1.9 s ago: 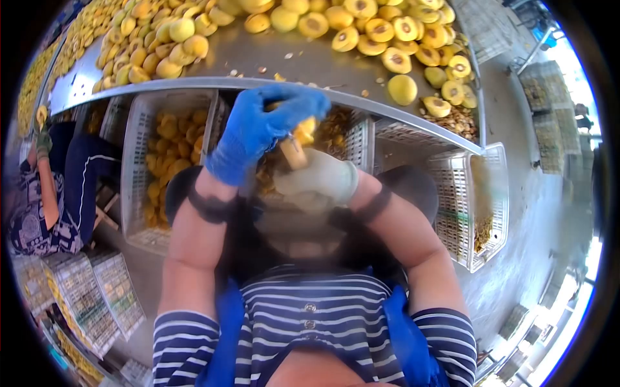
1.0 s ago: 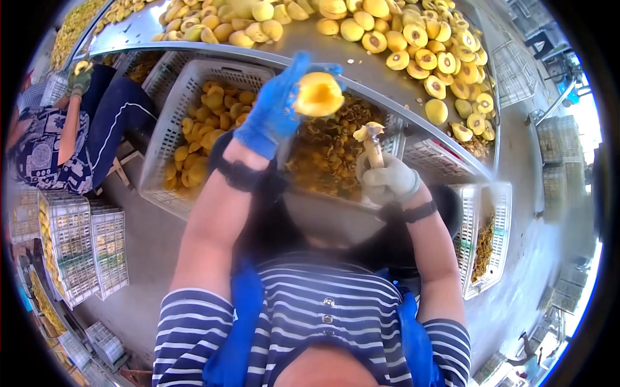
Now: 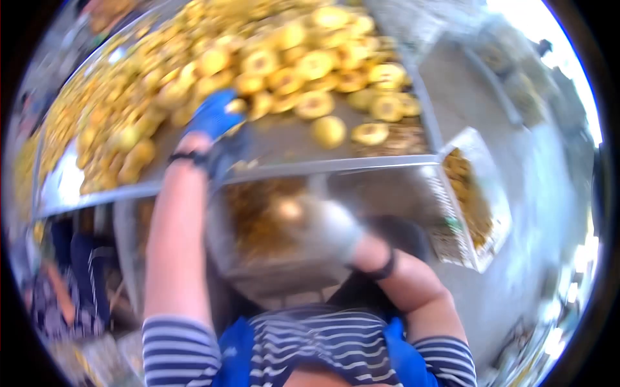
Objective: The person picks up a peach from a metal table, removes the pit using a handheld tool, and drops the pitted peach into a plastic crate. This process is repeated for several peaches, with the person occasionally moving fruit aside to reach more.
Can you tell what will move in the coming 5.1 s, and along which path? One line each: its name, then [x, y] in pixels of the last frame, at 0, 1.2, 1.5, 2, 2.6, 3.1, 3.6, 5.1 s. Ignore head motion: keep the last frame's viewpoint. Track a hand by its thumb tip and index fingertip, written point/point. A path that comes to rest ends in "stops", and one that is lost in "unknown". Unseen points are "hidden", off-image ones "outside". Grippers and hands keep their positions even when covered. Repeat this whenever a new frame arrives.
wooden-handled pitting tool: [290, 210] [230, 201] [227, 220] [230, 235] [228, 231] [231, 238] [244, 255] [234, 166]
yellow peach half: [235, 106] [200, 192] [208, 199] [226, 213] [216, 210] [223, 215] [154, 247] hidden
yellow peach half: [328, 132] [328, 132] [328, 132] [328, 132] [328, 132] [328, 132] [328, 132] [234, 172]
left hand: [237, 114]/[230, 90] [169, 172]/[202, 163] [174, 168]/[210, 172] [205, 174]/[233, 187] [196, 179]/[224, 192] [197, 185]/[230, 192] [115, 234]/[142, 222] [196, 179]/[198, 160]
right hand: [282, 227]/[294, 212] [217, 222]/[234, 211] [215, 244]/[227, 242] [222, 257]/[235, 258] [222, 252]/[236, 253] [232, 262]/[241, 262] [256, 278]/[256, 273] [216, 187]/[230, 177]

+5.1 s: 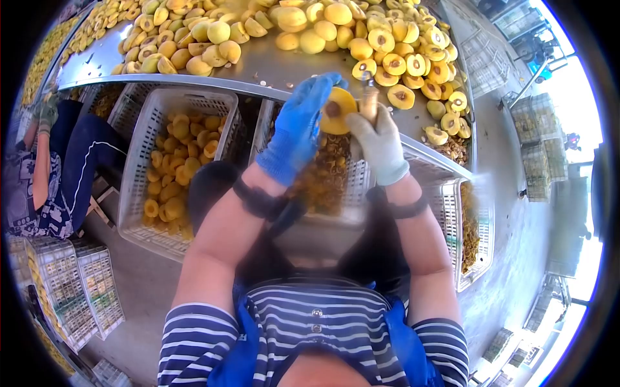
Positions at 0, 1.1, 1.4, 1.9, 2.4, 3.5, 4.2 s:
wooden-handled pitting tool: [368, 102] [338, 151] [343, 145] [343, 164] [364, 176] [344, 119] [335, 114]
yellow peach half: [336, 110] [332, 127] [333, 115] [349, 145] hidden hidden hidden
yellow peach half: [401, 97] [401, 97] [401, 97] [401, 97] [401, 97] [329, 95] [325, 95]
left hand: [332, 94]/[334, 80] [347, 89]/[354, 99] [343, 94]/[349, 88] [379, 131]/[379, 137] [229, 90]/[212, 69] [342, 93]/[343, 70] [321, 68]/[338, 71]
right hand: [347, 110]/[349, 110] [327, 164]/[331, 158] [331, 159]/[335, 164] [337, 183]/[336, 187] [373, 189]/[375, 175] [333, 132]/[348, 119] [325, 128]/[338, 129]

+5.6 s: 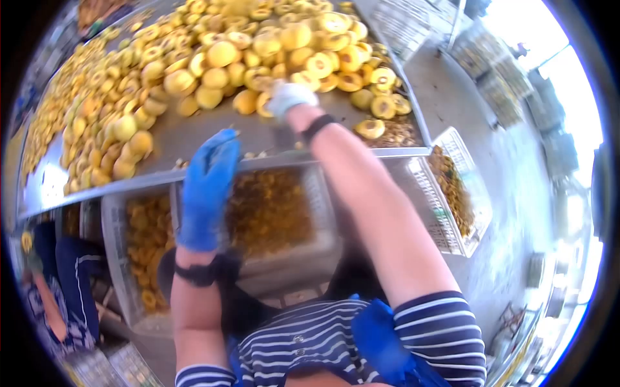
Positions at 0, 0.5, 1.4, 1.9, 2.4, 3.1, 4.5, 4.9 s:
wooden-handled pitting tool: [278, 76] [237, 150] [241, 181] [257, 179] [255, 210] [254, 226] [249, 138] [249, 175]
yellow peach half: [266, 104] [214, 156] [231, 162] [242, 160] [251, 191] [248, 214] hidden hidden
yellow peach half: hidden [335, 132] [335, 132] [335, 132] [335, 132] [335, 132] [243, 158] [230, 156]
left hand: [228, 144]/[229, 130] [204, 164]/[218, 127] [211, 146]/[235, 138] [227, 142]/[239, 122] [247, 146]/[265, 168] [254, 177]/[266, 202] [213, 174]/[211, 138] [207, 156]/[217, 134]
right hand: [271, 94]/[273, 85] [218, 174]/[226, 167] [261, 191]/[262, 184] [262, 197]/[265, 185] [251, 238]/[257, 235] [252, 255]/[254, 251] [239, 171]/[237, 150] [241, 192]/[253, 170]

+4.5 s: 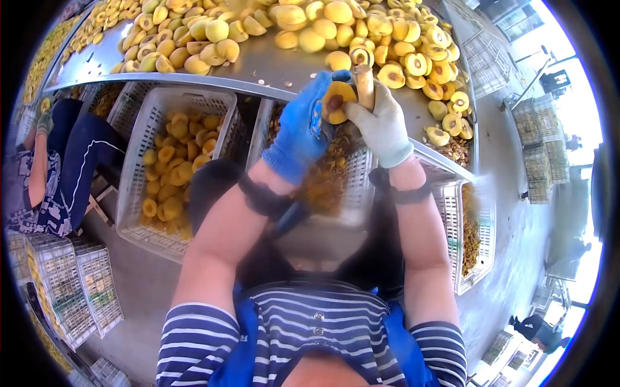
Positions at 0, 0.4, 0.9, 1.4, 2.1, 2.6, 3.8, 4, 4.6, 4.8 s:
wooden-handled pitting tool: [364, 85] [344, 117] [349, 132] [347, 176] [439, 113] [366, 93] [343, 135] [341, 140] [343, 164] [344, 167]
yellow peach half: [337, 103] [329, 94] [336, 108] [275, 93] hidden hidden hidden hidden hidden hidden
yellow peach half: [437, 135] [437, 135] [437, 135] [437, 135] [429, 132] [339, 98] [348, 110] [344, 115] [364, 143] [301, 109]
left hand: [330, 94]/[333, 67] [332, 77]/[341, 67] [342, 77]/[356, 81] [267, 60]/[294, 59] [349, 83]/[352, 81] [349, 101]/[350, 68] [347, 79]/[351, 79] [341, 93]/[344, 76] [381, 110]/[384, 124] [281, 62]/[314, 75]
right hand: [346, 106]/[345, 91] [333, 128]/[346, 115] [343, 136]/[337, 157] [365, 171]/[356, 178] [435, 126]/[438, 124] [350, 100]/[367, 96] [339, 156]/[335, 149] [335, 164]/[334, 155] [334, 190]/[335, 190] [340, 194]/[346, 190]

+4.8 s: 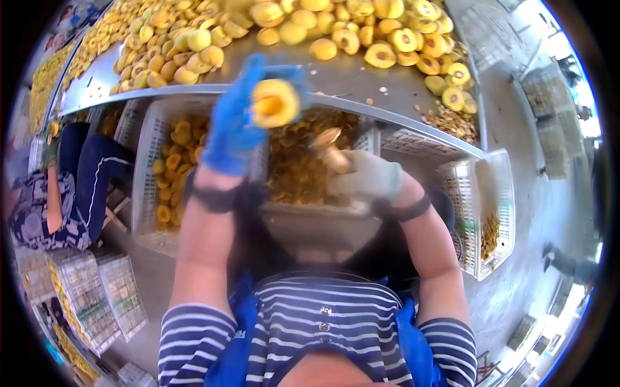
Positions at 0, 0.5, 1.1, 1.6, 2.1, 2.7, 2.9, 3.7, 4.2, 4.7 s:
wooden-handled pitting tool: [332, 155] [401, 43] [350, 64] [320, 112] [329, 116] [330, 142] [338, 169] [444, 81] [423, 54] [339, 106]
yellow peach half: [381, 55] [380, 56] [300, 83] [309, 89] [320, 93] [322, 108] [241, 100] hidden hidden hidden
yellow peach half: [453, 98] [453, 98] [453, 98] [453, 98] [453, 98] [453, 98] [453, 98] [440, 103] [388, 63] [314, 87]
left hand: [246, 62]/[285, 68] [318, 75]/[313, 61] [312, 71]/[309, 48] [288, 52]/[316, 58] [305, 54]/[331, 66] [330, 79]/[355, 81] [251, 98]/[253, 56] [330, 73]/[336, 65] [334, 65]/[342, 50] [315, 63]/[325, 63]
right hand: [330, 183]/[338, 179] [393, 50]/[396, 38] [332, 80]/[354, 68] [306, 129]/[321, 126] [313, 129]/[330, 125] [334, 163]/[323, 165] [355, 194]/[348, 182] [446, 86]/[447, 86] [399, 59]/[397, 62] [340, 119]/[351, 106]

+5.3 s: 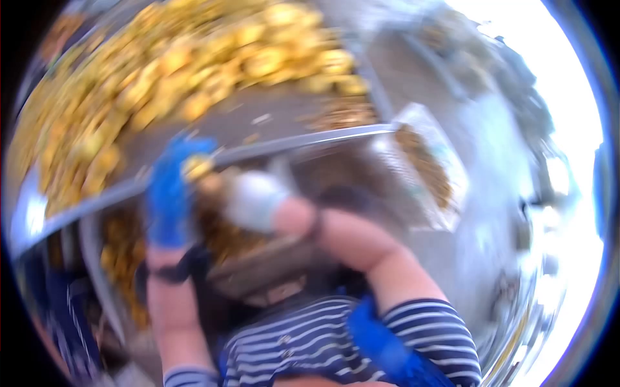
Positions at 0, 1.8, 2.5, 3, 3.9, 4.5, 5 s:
wooden-handled pitting tool: [213, 184] [253, 210] [174, 76] [203, 159] [200, 187] [214, 211] [258, 165]
yellow peach half: [198, 168] [121, 253] hidden hidden hidden hidden hidden
yellow peach half: [195, 105] [195, 105] [178, 102] [156, 162] [185, 164] [215, 180] hidden
left hand: [185, 157]/[199, 148] [99, 224]/[88, 210] [121, 146]/[132, 136] [153, 156]/[144, 136] [168, 141]/[185, 137] [200, 165]/[212, 162] [90, 233]/[77, 222]
right hand: [224, 202]/[223, 195] [262, 219]/[255, 202] [168, 87]/[178, 93] [195, 184]/[209, 164] [198, 210]/[205, 202] [211, 236]/[214, 232] [262, 171]/[265, 157]

